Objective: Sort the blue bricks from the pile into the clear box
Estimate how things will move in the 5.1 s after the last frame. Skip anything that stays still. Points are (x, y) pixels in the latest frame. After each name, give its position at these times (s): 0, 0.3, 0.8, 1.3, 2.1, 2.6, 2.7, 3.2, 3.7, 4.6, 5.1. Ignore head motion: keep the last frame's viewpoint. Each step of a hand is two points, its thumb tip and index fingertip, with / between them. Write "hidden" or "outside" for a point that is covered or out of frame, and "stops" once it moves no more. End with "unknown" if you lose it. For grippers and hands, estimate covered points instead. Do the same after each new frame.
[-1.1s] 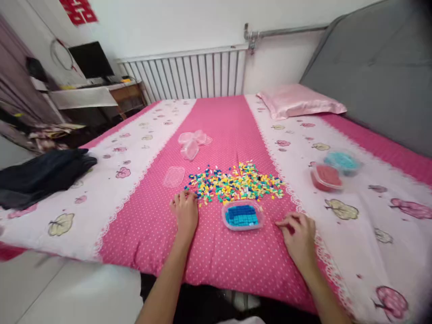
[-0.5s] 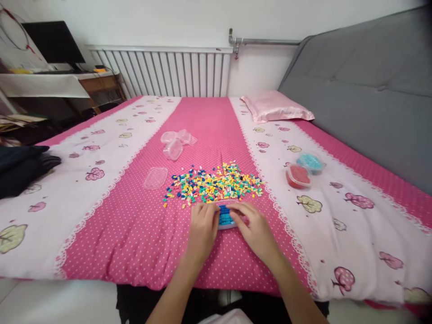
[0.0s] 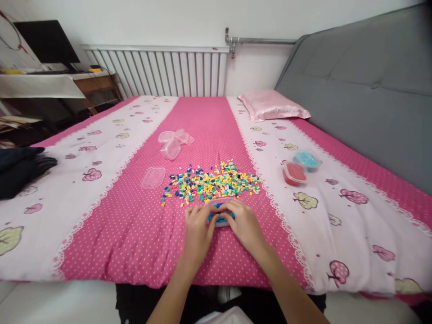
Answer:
left hand: (216, 213)/(219, 212) (209, 214)/(212, 209) (210, 218)/(212, 214) (210, 219)/(213, 215) (186, 210)/(190, 204) (178, 196)/(180, 193) (178, 195)/(180, 193) (215, 208)/(216, 204) (218, 215)/(218, 211) (214, 217)/(220, 215) (215, 220)/(219, 219)
right hand: (222, 213)/(217, 213) (227, 209)/(220, 210) (221, 210)/(216, 215) (220, 210)/(215, 214) (237, 208)/(234, 209) (253, 214)/(247, 211) (254, 214)/(248, 210) (244, 210)/(238, 203) (221, 209)/(215, 213) (225, 211)/(218, 205) (225, 211)/(216, 206)

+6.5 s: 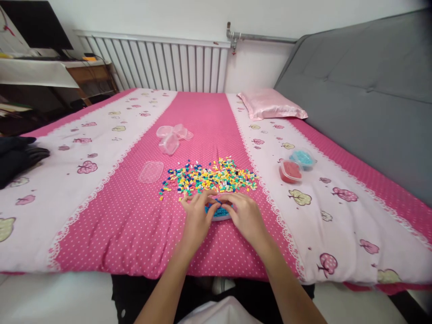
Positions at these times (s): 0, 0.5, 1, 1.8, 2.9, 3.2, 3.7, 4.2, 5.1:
left hand: (215, 202)/(217, 195) (216, 205)/(219, 200) (215, 210)/(219, 209) (216, 211)/(220, 206) (177, 188)/(177, 188) (192, 190)/(193, 192) (219, 199)/(221, 200) (220, 200)/(222, 202) (218, 210)/(222, 208)
right hand: (223, 203)/(215, 202) (227, 204)/(220, 203) (227, 205)/(222, 207) (225, 204)/(222, 208) (253, 200)/(248, 195) (253, 200)/(247, 195) (234, 199)/(227, 194) (225, 203)/(223, 204) (229, 202)/(227, 206)

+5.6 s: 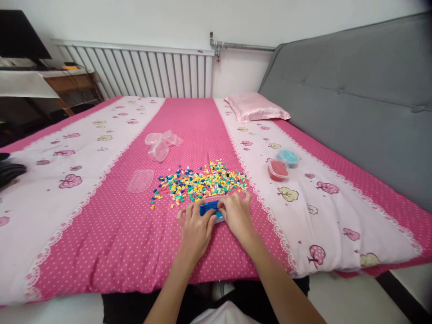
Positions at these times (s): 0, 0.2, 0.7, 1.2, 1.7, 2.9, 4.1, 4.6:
left hand: (213, 214)/(216, 212) (212, 214)/(216, 211) (211, 214)/(214, 211) (212, 214)/(215, 212) (215, 214)/(219, 210) (157, 207)/(159, 199) (162, 199)/(159, 201) (164, 201)/(162, 202)
right hand: (221, 206)/(218, 209) (221, 206)/(218, 209) (224, 204)/(218, 206) (223, 203)/(219, 207) (226, 202)/(220, 206) (244, 206)/(245, 196) (246, 207)/(243, 202) (247, 208)/(243, 203)

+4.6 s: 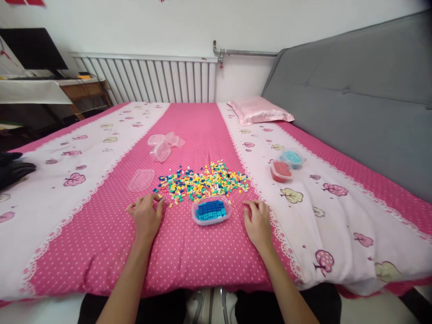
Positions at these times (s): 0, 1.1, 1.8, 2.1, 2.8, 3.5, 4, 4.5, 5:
small dark blue brick: hidden (217, 214) (222, 206) (221, 207) (221, 207) (220, 206) hidden hidden hidden
left hand: (162, 199)/(160, 201) (219, 221)/(213, 213) (219, 223)/(220, 216) stops
right hand: (247, 208)/(243, 203) (220, 213)/(216, 214) (227, 205)/(222, 207) (224, 205)/(222, 209) (224, 203)/(223, 208) (225, 202)/(223, 207) (227, 203)/(224, 209) (227, 202)/(225, 210) (229, 200)/(226, 207)

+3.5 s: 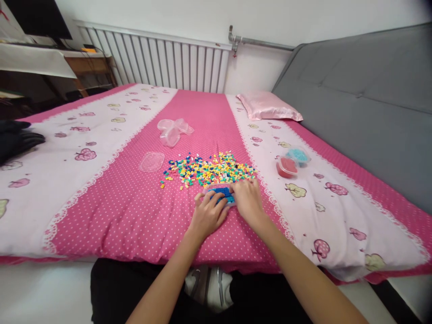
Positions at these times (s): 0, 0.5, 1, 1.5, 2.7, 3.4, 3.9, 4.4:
small dark blue brick: hidden hidden hidden hidden hidden (212, 174) (216, 196) (212, 201)
left hand: (227, 206)/(228, 203) (227, 207)/(228, 202) (228, 206)/(227, 203) (227, 207)/(227, 202) (209, 180)/(210, 184) (210, 176)/(211, 176) (209, 178)/(212, 178) (210, 180)/(211, 178)
right hand: (235, 188)/(231, 192) (236, 189)/(232, 194) (236, 188)/(232, 195) (238, 186)/(234, 193) (224, 162)/(223, 165) (212, 178)/(213, 176) (223, 194)/(220, 199) (220, 199)/(218, 202)

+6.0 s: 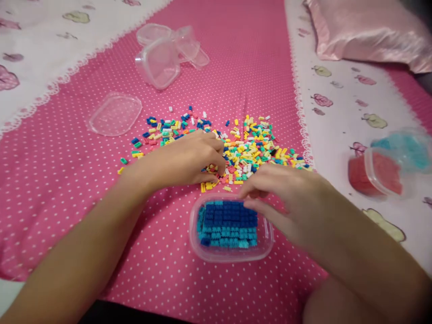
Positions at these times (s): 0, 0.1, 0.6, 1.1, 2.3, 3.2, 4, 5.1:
small dark blue brick: (205, 241) (205, 241) hidden hidden (221, 200) (213, 235) (203, 244) (199, 240)
left hand: (222, 179)/(220, 180) (222, 179)/(220, 181) (220, 180)/(216, 181) (220, 181)/(218, 181) (223, 207)/(211, 199) (212, 196)/(204, 187) (209, 193)/(207, 181) (210, 189)/(208, 179)
right hand: (248, 194)/(242, 202) (243, 205)/(237, 214) unknown

